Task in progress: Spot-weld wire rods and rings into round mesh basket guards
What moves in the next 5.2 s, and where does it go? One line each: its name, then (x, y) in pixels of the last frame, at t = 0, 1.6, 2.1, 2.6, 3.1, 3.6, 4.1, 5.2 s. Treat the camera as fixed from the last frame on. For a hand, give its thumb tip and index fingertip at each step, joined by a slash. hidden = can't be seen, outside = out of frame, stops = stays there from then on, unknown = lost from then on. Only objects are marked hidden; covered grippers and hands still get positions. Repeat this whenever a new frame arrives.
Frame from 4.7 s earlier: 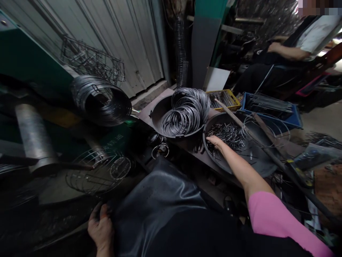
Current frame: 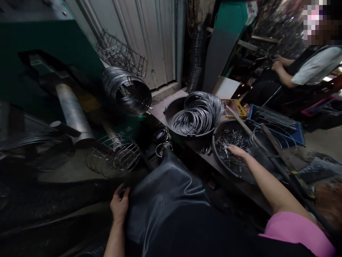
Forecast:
bunch of short wire rods: hidden (222, 152) (221, 150) (225, 145) (179, 169) (174, 168) (179, 172) (182, 145)
left hand: (128, 188)/(123, 184) (129, 189)/(124, 185) (126, 190)/(122, 185) (128, 189)/(123, 185) (126, 192)/(121, 187) (149, 179)/(145, 170) (181, 169)/(177, 157) (113, 174)/(90, 173)

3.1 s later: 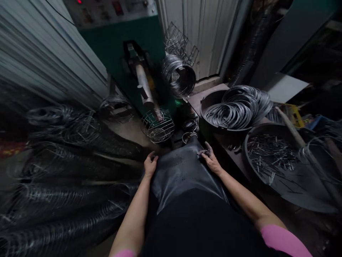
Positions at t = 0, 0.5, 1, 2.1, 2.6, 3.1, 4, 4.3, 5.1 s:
round wire mesh basket: (158, 126) (158, 126) (158, 126) (158, 125) (156, 124) (159, 140) (159, 141) (159, 138) (157, 130)
bunch of short wire rods: (204, 153) (199, 151) (202, 156) (211, 135) (199, 140) (200, 153) (168, 141) (168, 139) (163, 127)
left hand: (157, 156)/(154, 152) (177, 151)/(176, 144) (205, 154)/(204, 143) (154, 138)/(140, 133) (154, 132)/(141, 126) (163, 149)/(146, 133) (165, 147)/(156, 128) (165, 145)/(156, 126) (162, 132)/(153, 117)
right hand: (202, 153)/(204, 142) (197, 153)/(197, 151) (196, 158)/(194, 154) (209, 132)/(209, 130) (197, 136)/(198, 135) (197, 153)/(196, 153) (167, 145)/(163, 143) (167, 142)/(164, 142) (163, 128)/(160, 129)

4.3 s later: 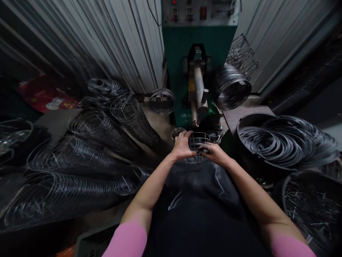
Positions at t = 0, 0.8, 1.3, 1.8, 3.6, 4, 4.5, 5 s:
round wire mesh basket: (196, 146) (194, 137) (194, 134) (194, 136) (192, 129) (193, 142) (197, 145) (195, 142)
bunch of short wire rods: (202, 150) (200, 135) (201, 131) (202, 131) (230, 157) (219, 163) (205, 148) (203, 146)
left hand: (196, 153)/(194, 132) (195, 139)/(192, 122) (194, 135)/(190, 118) (194, 134)/(190, 118) (187, 137)/(176, 123) (187, 149)/(180, 131) (197, 154)/(195, 133) (194, 150)/(192, 130)
right hand: (200, 152)/(197, 151) (199, 137)/(196, 137) (200, 133)/(195, 132) (200, 133)/(196, 131) (230, 152)/(229, 152) (216, 163)/(213, 161) (204, 149)/(200, 147) (200, 148)/(196, 146)

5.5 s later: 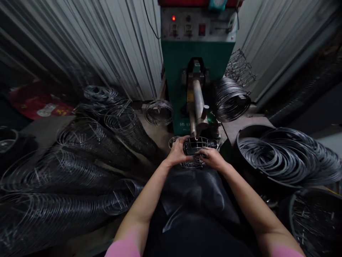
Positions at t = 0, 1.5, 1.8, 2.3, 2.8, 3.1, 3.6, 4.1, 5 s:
round wire mesh basket: (193, 152) (194, 145) (197, 146) (195, 152) (193, 160) (191, 162) (192, 164) (193, 164) (193, 156)
bunch of short wire rods: (201, 154) (221, 173) (229, 176) (224, 180) (226, 182) (204, 164) (202, 168) (201, 169) (200, 158)
left hand: (193, 158)/(190, 138) (192, 143)/(189, 131) (193, 143)/(191, 132) unknown
right hand: (198, 156)/(195, 155) (219, 173)/(220, 171) (226, 170)/(225, 171) (219, 179)/(218, 176) (220, 183)/(215, 177) (202, 172)/(201, 166) (199, 169)/(193, 167) (199, 171)/(193, 166) (198, 160)/(193, 158)

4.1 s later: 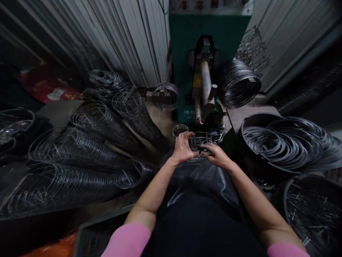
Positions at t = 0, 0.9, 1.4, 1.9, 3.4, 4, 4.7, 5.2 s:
round wire mesh basket: (198, 146) (198, 138) (198, 133) (202, 128) (200, 130) (196, 132) (116, 172) (119, 176)
bunch of short wire rods: (205, 151) (204, 141) (206, 134) (218, 150) (216, 117) (215, 114) (200, 133) (199, 140)
round wire grid frame: hidden hidden hidden hidden (201, 136) (203, 136) (188, 146) (181, 148)
left hand: (197, 152)/(194, 135) (198, 143)/(197, 131) (199, 135)/(198, 124) (199, 128)/(196, 118) (196, 116)/(192, 121) (183, 128)/(185, 125) (117, 161)/(119, 160) (132, 178)/(135, 178)
right hand: (202, 152)/(197, 147) (202, 143)/(198, 141) (204, 135)/(199, 133) (215, 147)/(212, 148) (210, 118)/(208, 119) (208, 116)/(208, 117) (195, 138)/(197, 136) (194, 145)/(194, 143)

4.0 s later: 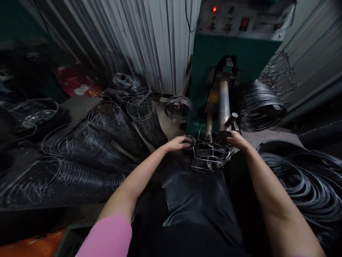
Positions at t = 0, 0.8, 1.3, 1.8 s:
round wire mesh basket: (206, 153) (115, 181) stops
bunch of short wire rods: (229, 136) (210, 156) (208, 165) (226, 185)
round wire grid frame: (212, 156) (194, 167) (186, 167) (190, 181)
left hand: (192, 145)/(194, 141) (119, 168)/(121, 167) (130, 186)/(133, 187) (143, 179)/(142, 172)
right hand: (221, 136)/(220, 137) (203, 160)/(205, 158) (201, 169)/(202, 166) (209, 182)/(213, 181)

